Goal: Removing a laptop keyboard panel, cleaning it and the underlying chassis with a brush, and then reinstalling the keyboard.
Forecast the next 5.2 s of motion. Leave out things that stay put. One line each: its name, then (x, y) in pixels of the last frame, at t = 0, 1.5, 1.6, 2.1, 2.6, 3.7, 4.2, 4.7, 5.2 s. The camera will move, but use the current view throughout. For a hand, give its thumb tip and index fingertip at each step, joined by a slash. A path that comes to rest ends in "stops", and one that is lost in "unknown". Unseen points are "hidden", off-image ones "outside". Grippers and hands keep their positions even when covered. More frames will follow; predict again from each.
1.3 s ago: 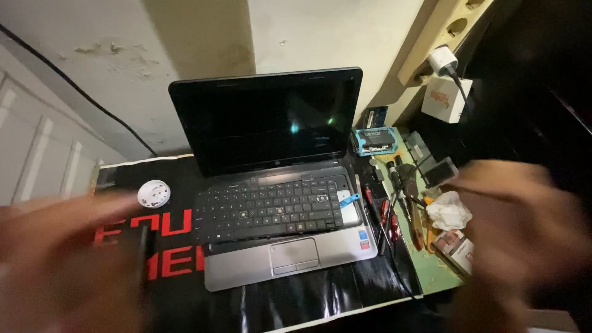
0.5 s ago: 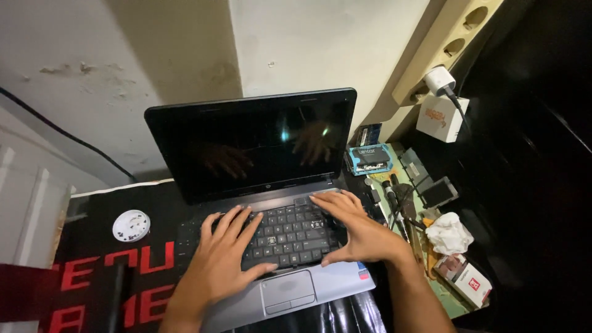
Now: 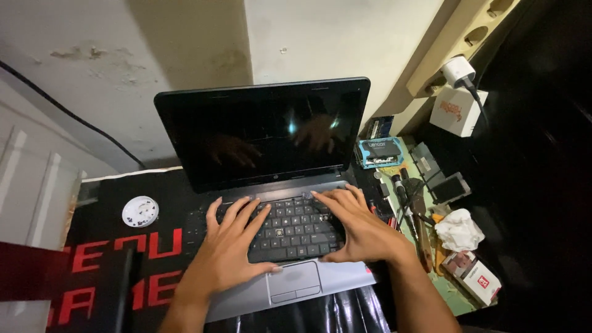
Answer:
black laptop keyboard panel: (262, 230) (203, 221) (193, 221) (195, 222) (194, 222) (203, 215) (199, 214) (200, 211) (196, 215)
blue toothbrush: (313, 241) (313, 241) (313, 241) (316, 242) (324, 230) (313, 201) stops
left hand: (280, 270)/(268, 206) (256, 232)/(255, 215) (249, 230)/(244, 226) (252, 226)/(253, 217) (250, 227)/(254, 224) (251, 243)/(255, 227) (247, 241)/(248, 221) (250, 234)/(253, 223) (248, 236)/(251, 222)
right hand: (322, 264)/(312, 193) (328, 244)/(326, 209) (328, 248)/(327, 232) (323, 251)/(321, 238) (334, 235)/(328, 232) (326, 212)/(318, 196) stops

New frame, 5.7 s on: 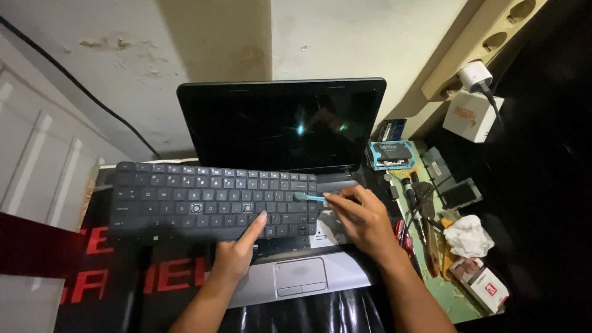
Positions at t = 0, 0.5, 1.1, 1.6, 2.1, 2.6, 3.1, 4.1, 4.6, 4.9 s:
black laptop keyboard panel: (216, 204) (223, 210) (238, 220) (240, 222) (255, 214) (274, 202) (259, 196) (261, 199) stops
blue toothbrush: (321, 199) (353, 205) (346, 204) (343, 206) (357, 193) (385, 185) (343, 183) (311, 198) (316, 199) (309, 193)
left hand: (263, 223)/(267, 217) (269, 224)/(263, 209) (290, 234)/(272, 237) (291, 234)/(280, 227) (281, 236)/(276, 226) (266, 216)/(285, 225) (263, 210)/(275, 214) (263, 209)/(265, 200) (263, 211)/(259, 193) (261, 212)/(255, 192)
right hand: (333, 208)/(326, 193) (337, 207)/(334, 194) (328, 203)/(332, 215) (327, 203)/(328, 210) (336, 197)/(331, 198) (357, 187)/(351, 186) (351, 195)/(350, 184) (338, 205)/(323, 191) (332, 206)/(323, 191) (317, 197)/(316, 188)

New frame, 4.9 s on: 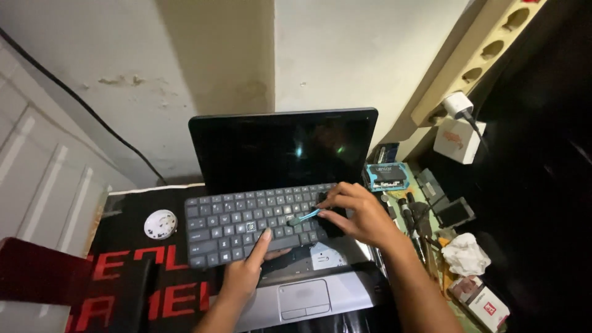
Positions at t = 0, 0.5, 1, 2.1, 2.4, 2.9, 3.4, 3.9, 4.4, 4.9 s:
blue toothbrush: (313, 214) (313, 208) (351, 167) (309, 213) (311, 213) (311, 213) (312, 210) (311, 209) (317, 211) (313, 215)
left hand: (268, 232)/(261, 214) (271, 227)/(274, 218) (271, 229)/(278, 221) (266, 227)/(259, 210) (266, 225)/(261, 211) (268, 227)/(269, 217) (266, 227)/(265, 217) (266, 227)/(261, 210) (265, 230)/(258, 212) (265, 229)/(251, 208)
right hand: (320, 217)/(319, 209) (319, 211)/(319, 200) (356, 171)/(351, 174) (316, 216)/(316, 206) stops

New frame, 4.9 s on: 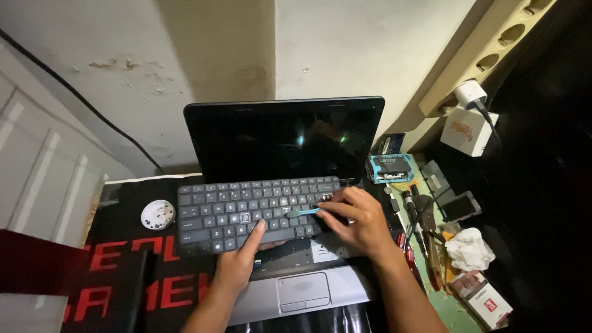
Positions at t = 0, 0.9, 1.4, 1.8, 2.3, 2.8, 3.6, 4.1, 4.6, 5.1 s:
left hand: (262, 226)/(248, 203) (263, 227)/(256, 210) (262, 227)/(252, 208) (263, 225)/(260, 209) (262, 226)/(257, 211) (261, 225)/(258, 210) (264, 228)/(261, 215) (261, 227)/(255, 210) (261, 228)/(257, 213) (262, 226)/(264, 213)

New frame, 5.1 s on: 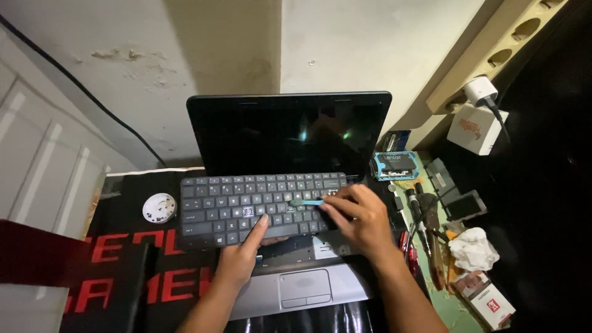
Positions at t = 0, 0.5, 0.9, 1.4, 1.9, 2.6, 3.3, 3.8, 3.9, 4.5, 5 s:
black laptop keyboard panel: (264, 209) (264, 211) (265, 211) (263, 211) (266, 210) (258, 208) (275, 217) stops
blue toothbrush: (317, 203) (317, 208) (319, 204) (313, 212) (321, 206) (297, 255) stops
left hand: (265, 222)/(267, 209) (263, 224)/(263, 214) (265, 223)/(259, 205) (264, 224)/(262, 210) (266, 224)/(261, 209) (262, 221)/(255, 211) (280, 233)/(267, 211) (283, 237)/(273, 221) (283, 236)/(273, 223) (280, 233)/(272, 216) (283, 235)/(272, 225)
right hand: (322, 209)/(324, 200) (322, 213)/(323, 202) (324, 210)/(325, 200) (319, 216)/(321, 205) (329, 209)/(332, 201) (301, 262)/(304, 254) (304, 216)/(306, 211) stops

